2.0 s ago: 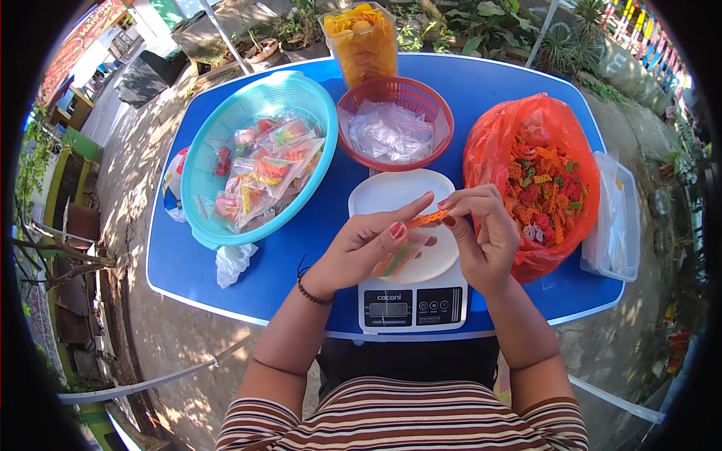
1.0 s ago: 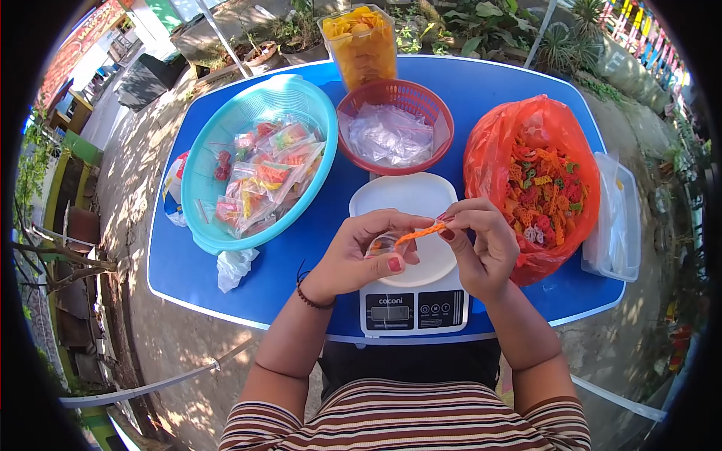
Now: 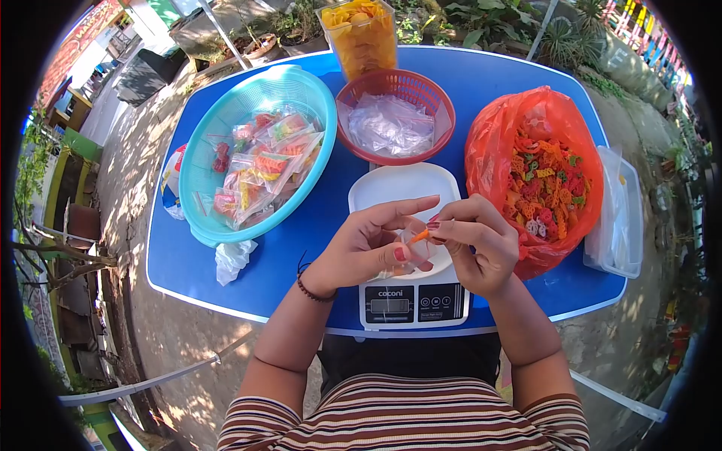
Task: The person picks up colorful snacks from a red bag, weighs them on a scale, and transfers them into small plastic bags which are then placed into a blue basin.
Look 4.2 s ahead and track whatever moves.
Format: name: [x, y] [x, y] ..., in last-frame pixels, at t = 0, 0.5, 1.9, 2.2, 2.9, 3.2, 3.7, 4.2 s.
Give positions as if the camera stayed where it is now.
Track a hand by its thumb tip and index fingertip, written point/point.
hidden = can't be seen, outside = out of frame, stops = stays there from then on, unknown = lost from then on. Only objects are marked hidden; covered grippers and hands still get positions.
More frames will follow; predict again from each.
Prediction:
small clear zip bag (orange and green snacks): [400, 255] [399, 253] [410, 225] [412, 216] [420, 226] [419, 232] stops
orange lattice snack: [420, 237] [413, 243] [411, 223] [408, 215] [418, 227] [415, 234] hidden hidden
left hand: [405, 252]/[429, 202] [401, 241]/[427, 198] [418, 241]/[432, 208] [406, 228]/[421, 196] [400, 216]/[402, 205] [407, 223]/[410, 216] [413, 228]/[412, 223] [410, 228]/[412, 222]
right hand: [439, 234]/[433, 229] [427, 240]/[435, 229] [427, 235]/[429, 212] [433, 227]/[442, 205] [442, 223]/[446, 219] [436, 233]/[440, 225] stops

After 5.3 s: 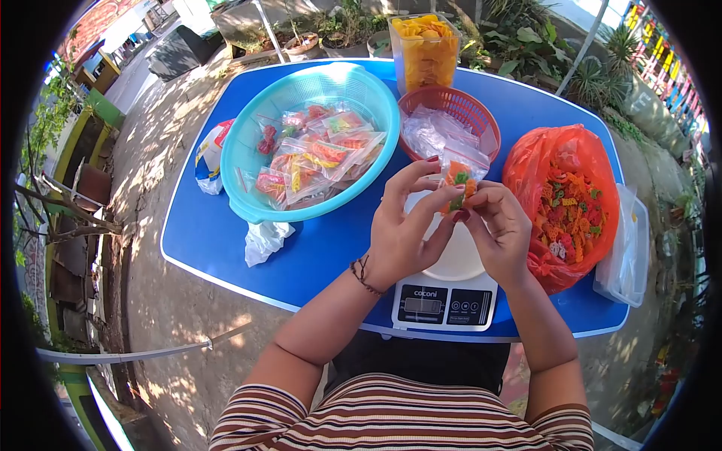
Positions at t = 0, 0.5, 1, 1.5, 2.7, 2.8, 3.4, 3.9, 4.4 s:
small clear zip bag (orange and green snacks): [459, 180] [333, 126] [321, 118] stops
orange lattice snack: [457, 178] [323, 124] hidden hidden hidden hidden hidden hidden hidden
left hand: [449, 214]/[457, 185] [416, 199]/[335, 132] [471, 247]/[459, 177] [530, 285]/[548, 261] [547, 201]/[558, 180] [544, 196]/[548, 178] [542, 211]/[541, 183] [568, 195]/[577, 181] [553, 198]/[560, 183]
right hand: [462, 214]/[468, 200] [363, 151]/[352, 125] [469, 210]/[460, 191] [580, 224]/[579, 203] [570, 212]/[574, 184] [573, 216]/[576, 194] [572, 198]/[576, 180] [573, 201]/[571, 188] [587, 201]/[588, 191]

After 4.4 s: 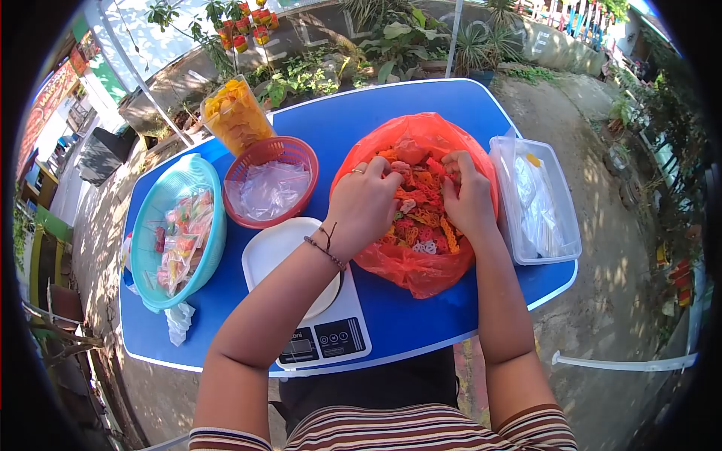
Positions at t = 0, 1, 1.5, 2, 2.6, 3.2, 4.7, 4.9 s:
red ridged snack stick: hidden hidden [355, 209] [301, 256] stops
red ridged snack stick: hidden [406, 180] [369, 224] [313, 263] stops
left hand: [391, 198]/[396, 179] [400, 203]/[398, 200] [357, 226]/[361, 226] [303, 276]/[289, 255] [412, 288]/[402, 255] [424, 305]/[420, 274] [425, 306]/[423, 275] [425, 312]/[421, 284]
right hand: [446, 179]/[443, 168] [418, 197]/[423, 184] [370, 249]/[377, 232] [337, 291]/[328, 284] [400, 226]/[401, 205] [473, 188]/[466, 178] [463, 221]/[461, 212] [462, 208]/[459, 200]

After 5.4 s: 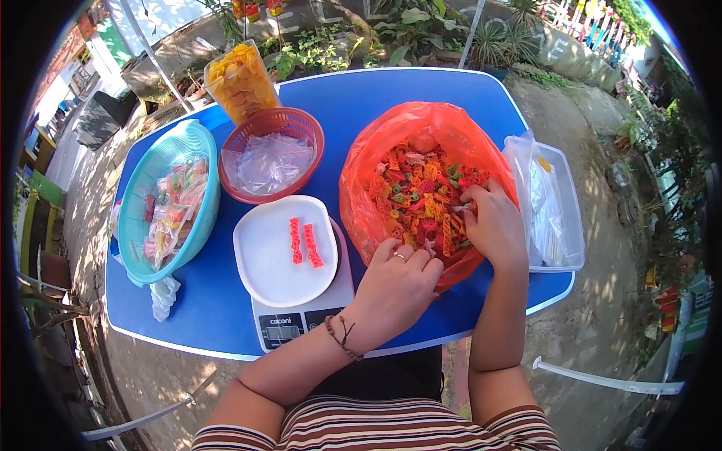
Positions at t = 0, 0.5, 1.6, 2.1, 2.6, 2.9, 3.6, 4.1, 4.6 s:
pale beige ridged snack stick: [463, 207] [450, 183] [261, 260] stops
small clear zip bag (red, green and beige snacks): hidden hidden hidden hidden [253, 189] [253, 199] [261, 217] [273, 237] [272, 236]
left hand: [435, 292]/[432, 269] [396, 274]/[395, 247] [276, 231]/[274, 217] [263, 225]/[258, 206] [240, 211]/[234, 194] [242, 212]/[238, 199] [248, 226]/[254, 204] [263, 236]/[273, 224] [269, 237]/[269, 223]
right hand: [472, 210]/[470, 202] [476, 181]/[475, 177] [304, 228]/[293, 215] [295, 233]/[280, 220] [255, 199]/[247, 187] [258, 189]/[250, 182] [271, 264]/[251, 257] [290, 240]/[281, 221] [288, 247]/[271, 231]

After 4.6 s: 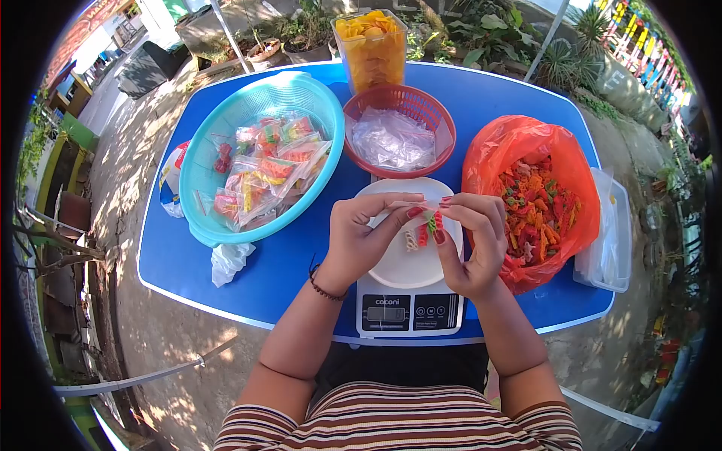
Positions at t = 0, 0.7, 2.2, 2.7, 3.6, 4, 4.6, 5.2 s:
red ridged snack stick: [422, 235] [422, 235] [422, 235] [422, 235] [422, 235] [422, 235] [422, 235] [437, 199]
green ridged snack stick: [432, 225] hidden hidden hidden [474, 205] [425, 223] [402, 224] [400, 225]
pale beige ridged snack stick: [411, 240] hidden [459, 206] [419, 224] hidden hidden hidden hidden
small clear zip bag (red, green and beige snacks): [426, 214] [423, 223] [429, 216] [419, 219] [420, 208] [420, 213] [412, 211] [412, 212]
left hand: [414, 215]/[418, 200] [419, 229]/[420, 206] [434, 235]/[427, 184] [433, 234]/[427, 186] [432, 228]/[415, 176] [434, 231]/[425, 184] [430, 228]/[412, 176] [430, 231]/[409, 174]
right hand: [445, 228]/[443, 210] [438, 239]/[423, 227] [460, 212]/[478, 190] [440, 219]/[441, 217] [477, 210]/[491, 190] [444, 223]/[453, 207] [445, 218]/[446, 201] [443, 212]/[445, 198]

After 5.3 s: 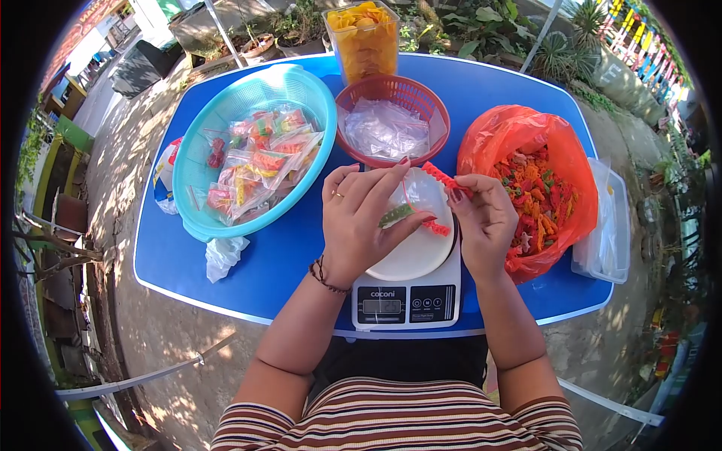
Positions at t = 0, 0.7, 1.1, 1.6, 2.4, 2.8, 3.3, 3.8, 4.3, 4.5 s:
red ridged snack stick: [442, 178] [422, 205] [411, 221] [396, 211] [406, 221] [401, 217] [407, 213] [419, 213] [426, 219] [425, 221]
red ridged snack stick: [435, 227] hidden hidden hidden [420, 205] [404, 206] [412, 207] [423, 210] [427, 216] [426, 218]
small clear zip bag (red, green and beige snacks): [406, 201] [414, 213] [418, 212] [404, 204] [414, 210] [411, 208] [414, 208] [420, 211] [425, 216] [426, 218]
left hand: [423, 219]/[405, 163] [431, 231]/[427, 179] [430, 232]/[424, 181] [426, 219]/[404, 163] [433, 235]/[421, 168] [432, 228]/[417, 169] [422, 223]/[419, 178] [408, 204]/[406, 191] [409, 209]/[409, 201] [410, 212]/[412, 204]
right hand: [454, 196]/[456, 181] [434, 208]/[441, 198] [440, 211]/[429, 200] [426, 215]/[425, 201] [434, 212]/[437, 202] [438, 228]/[426, 205] [440, 207]/[442, 199] [441, 208]/[445, 207] [439, 216]/[444, 210] [437, 218]/[440, 212]

